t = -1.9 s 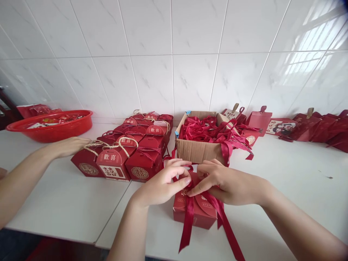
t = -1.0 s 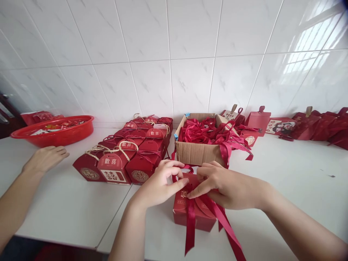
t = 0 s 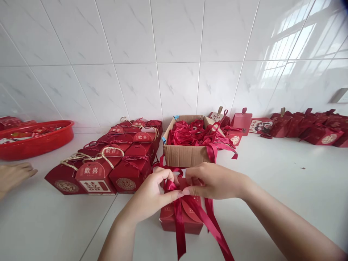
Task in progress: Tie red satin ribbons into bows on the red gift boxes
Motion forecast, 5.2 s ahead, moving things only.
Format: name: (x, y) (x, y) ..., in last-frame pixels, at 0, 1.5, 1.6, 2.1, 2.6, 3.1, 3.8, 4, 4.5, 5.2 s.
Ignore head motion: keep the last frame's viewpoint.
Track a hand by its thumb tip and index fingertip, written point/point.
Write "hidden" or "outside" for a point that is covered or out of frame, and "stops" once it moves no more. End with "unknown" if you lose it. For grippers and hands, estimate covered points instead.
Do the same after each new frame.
left hand: (183, 190)/(171, 187) (175, 190)/(169, 191) (177, 191)/(168, 192) (185, 185)/(172, 186) (185, 181)/(170, 186) (186, 184)/(174, 187) (184, 188)/(176, 188) (183, 190)/(177, 189) (187, 187)/(172, 190) (186, 192)/(172, 193)
right hand: (185, 193)/(196, 189) (189, 187)/(197, 188) (189, 187)/(197, 187) (192, 184)/(198, 184) (192, 184)/(199, 184) (191, 182)/(200, 181) (192, 184)/(201, 181) (191, 185)/(201, 182) (189, 185)/(204, 185) (193, 186)/(210, 187)

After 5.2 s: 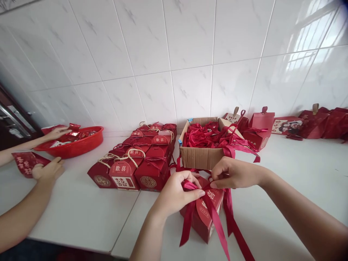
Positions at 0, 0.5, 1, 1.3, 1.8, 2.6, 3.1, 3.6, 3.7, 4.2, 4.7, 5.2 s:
red gift box with printed characters: (201, 212) (201, 209) (202, 205) (205, 205) (205, 207) (203, 208) stops
left hand: (205, 191)/(191, 191) (202, 184)/(188, 195) (202, 179)/(201, 183) (205, 183)/(195, 188) (206, 185)/(196, 191) (193, 183)/(198, 192) (193, 191)/(185, 191) (194, 180)/(192, 180) (195, 181)/(193, 180) (192, 185)/(192, 177) (191, 182)/(193, 182) (191, 182)/(188, 192)
right hand: (211, 186)/(229, 187) (207, 183)/(226, 182) (208, 178)/(226, 179) (210, 178)/(226, 179) (213, 178)/(227, 181) (204, 193)/(201, 194) (203, 193)/(200, 196) (202, 193)/(202, 195) (201, 191)/(200, 191) (200, 186)/(200, 188) (200, 183)/(201, 187) (201, 182)/(203, 188)

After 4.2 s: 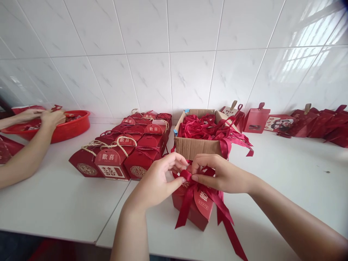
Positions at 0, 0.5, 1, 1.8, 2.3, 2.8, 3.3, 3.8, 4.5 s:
red gift box with printed characters: (194, 202) (193, 203) (194, 202) (195, 200) (197, 200) (197, 200) (197, 201) (199, 202) (203, 205)
red satin ribbon: (192, 181) (192, 182) (193, 181) (196, 182) (198, 183) (198, 184) (200, 184) (200, 187) (201, 184)
left hand: (186, 177)/(187, 169) (185, 174)/(187, 174) (185, 174)/(181, 185) (181, 176)/(179, 175) (190, 179)/(190, 175) (194, 181)/(184, 184) (197, 182)/(193, 188) (194, 179)/(186, 184) (204, 182)/(201, 186)
right hand: (194, 178)/(194, 181) (194, 175)/(195, 179) (195, 175)/(198, 181) (199, 166)/(202, 171) (210, 168)/(217, 176) (211, 174)/(214, 175) (214, 188)/(220, 188) (217, 199)/(223, 198) (209, 179)/(224, 184)

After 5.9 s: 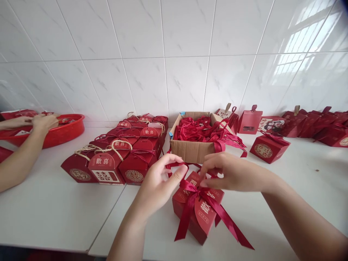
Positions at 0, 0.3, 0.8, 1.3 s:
red gift box with printed characters: (197, 208) (195, 209) (197, 209) (207, 202)
red satin ribbon: (198, 191) (195, 192) (195, 192) (206, 183)
left hand: (185, 165)/(183, 164) (173, 156)/(172, 161) (174, 156)/(172, 159) (171, 151)/(169, 157)
right hand: (203, 187)/(203, 187) (206, 194)/(211, 200) (206, 191)/(207, 198) (218, 181)/(222, 186)

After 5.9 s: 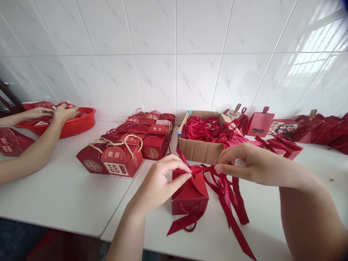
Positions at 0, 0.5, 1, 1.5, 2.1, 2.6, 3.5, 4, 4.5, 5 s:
red satin ribbon: (207, 170) (203, 176) (202, 175) (206, 170) (203, 176) (202, 174) (225, 159) (190, 179) (187, 185) (186, 184)
left hand: (189, 175)/(193, 173) (195, 173)/(201, 172) (197, 177)/(202, 176) (184, 167)/(187, 167) (189, 176)/(193, 178) (185, 163)/(187, 168) (180, 178)/(178, 169) (175, 176)/(177, 165) (176, 173)/(179, 174) (178, 164)/(174, 174)
right hand: (218, 170)/(229, 178) (197, 163)/(186, 158) (194, 164)/(187, 163) (208, 169)/(204, 162) (202, 175)/(196, 171) (195, 165)/(191, 171) (264, 113)/(261, 124) (185, 173)/(195, 182) (182, 172)/(185, 182) (184, 168)/(184, 177)

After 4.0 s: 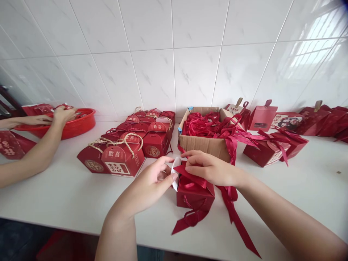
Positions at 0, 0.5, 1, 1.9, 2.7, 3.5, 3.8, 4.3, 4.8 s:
red satin ribbon: (191, 176) (189, 182) (188, 181) (177, 168) (174, 168) (179, 169) (184, 171) (183, 162) (194, 157)
left hand: (177, 173)/(178, 162) (177, 170)/(180, 171) (178, 160)/(176, 171) (109, 156)/(103, 148) (113, 158)/(107, 157) (86, 153)/(82, 159) (51, 141)/(60, 147) (140, 118)/(124, 85) (173, 82)/(175, 80)
right hand: (186, 170)/(197, 179) (183, 169)/(187, 179) (185, 165)/(185, 174) (223, 175)/(222, 175) (218, 168)/(234, 175) (235, 131)/(234, 133) (245, 133)/(233, 129) (251, 110)/(248, 124) (231, 94)/(240, 119)

